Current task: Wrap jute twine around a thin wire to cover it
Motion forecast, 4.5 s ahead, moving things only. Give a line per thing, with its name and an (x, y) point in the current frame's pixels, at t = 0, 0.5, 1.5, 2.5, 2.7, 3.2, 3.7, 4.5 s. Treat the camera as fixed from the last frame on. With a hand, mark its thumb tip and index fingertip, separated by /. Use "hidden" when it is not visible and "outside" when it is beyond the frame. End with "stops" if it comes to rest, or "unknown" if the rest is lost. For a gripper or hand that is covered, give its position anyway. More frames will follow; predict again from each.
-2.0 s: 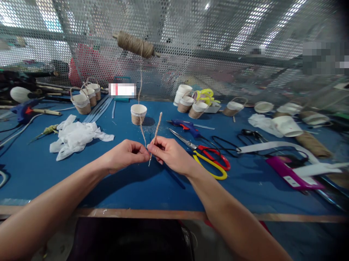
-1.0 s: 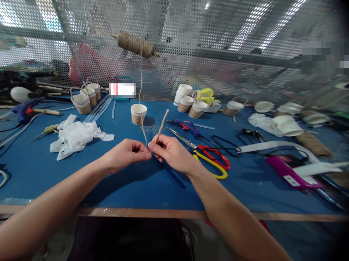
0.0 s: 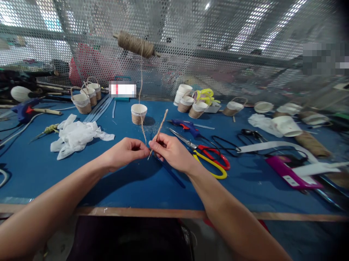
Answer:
thin wire wrapped in jute: (158, 134) (157, 135) (158, 135) (153, 137) (149, 128) (139, 118) (132, 115) (131, 115)
strand of jute twine: (142, 123) (145, 123) (142, 123) (143, 122) (143, 121) (139, 103) (140, 101) (140, 111)
blue hot glue gun: (188, 126) (188, 126) (188, 126) (188, 126) (188, 126) (185, 126) (197, 116) (178, 141)
left hand: (151, 152)/(146, 157) (154, 155)/(149, 160) (153, 156)/(147, 158) (151, 156)/(145, 159) (150, 148)/(144, 153) (145, 137)/(141, 141) (140, 131)/(137, 136) (140, 131)/(137, 135)
right hand: (147, 142)/(153, 148) (146, 143)/(150, 149) (147, 144)/(152, 149) (142, 147)/(147, 153) (156, 131)/(158, 134) (185, 127)/(186, 127) (187, 125)/(185, 129) (169, 148)/(169, 152)

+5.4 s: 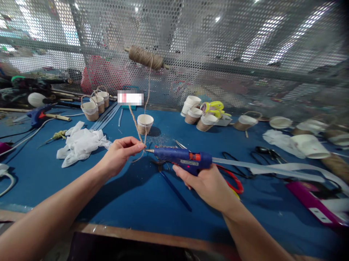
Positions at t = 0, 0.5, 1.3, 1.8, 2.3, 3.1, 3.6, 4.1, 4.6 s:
thin wire wrapped in jute: (137, 129) (136, 129) (136, 128) (135, 128) (135, 128) (143, 133) (163, 151) (172, 152) (171, 153)
strand of jute twine: (146, 123) (145, 124) (145, 123) (145, 122) (145, 122) (144, 122) (141, 137) (139, 140) (139, 140)
blue hot glue gun: (184, 159) (184, 160) (185, 153) (195, 139) (187, 143) (193, 138) (197, 147) stops
left hand: (144, 145)/(141, 148) (143, 144)/(140, 148) (143, 144)/(140, 147) (142, 142)/(139, 146) (141, 142)/(139, 145) (147, 151)/(142, 155) (159, 177)/(156, 181) (154, 175)/(152, 180) (155, 175)/(150, 179)
right hand: (174, 166)/(175, 170) (174, 167)/(176, 171) (177, 163)/(179, 168) (195, 139)/(200, 150) (187, 147)/(197, 154) (194, 138)/(198, 145) (154, 166)/(152, 163) (157, 164)/(163, 164) (157, 161)/(165, 164)

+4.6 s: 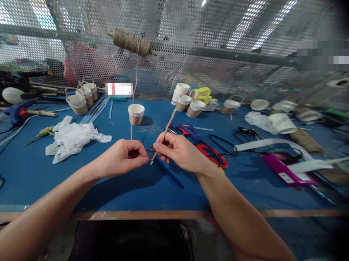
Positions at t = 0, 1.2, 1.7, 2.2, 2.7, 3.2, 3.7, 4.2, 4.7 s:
left hand: (149, 160)/(145, 164) (152, 157)/(141, 162) (148, 153)/(144, 160) (149, 155)/(144, 161) (151, 157)/(143, 162) (151, 158)/(142, 162) (146, 152)/(146, 158) (148, 154)/(145, 160) (150, 157)/(141, 161)
right hand: (150, 146)/(158, 149) (145, 147)/(148, 152) (151, 144)/(154, 149) (151, 142)/(155, 149) (148, 145)/(158, 152) (148, 147)/(148, 151) (152, 142)/(155, 147) (150, 142)/(156, 148) (146, 146)/(155, 152)

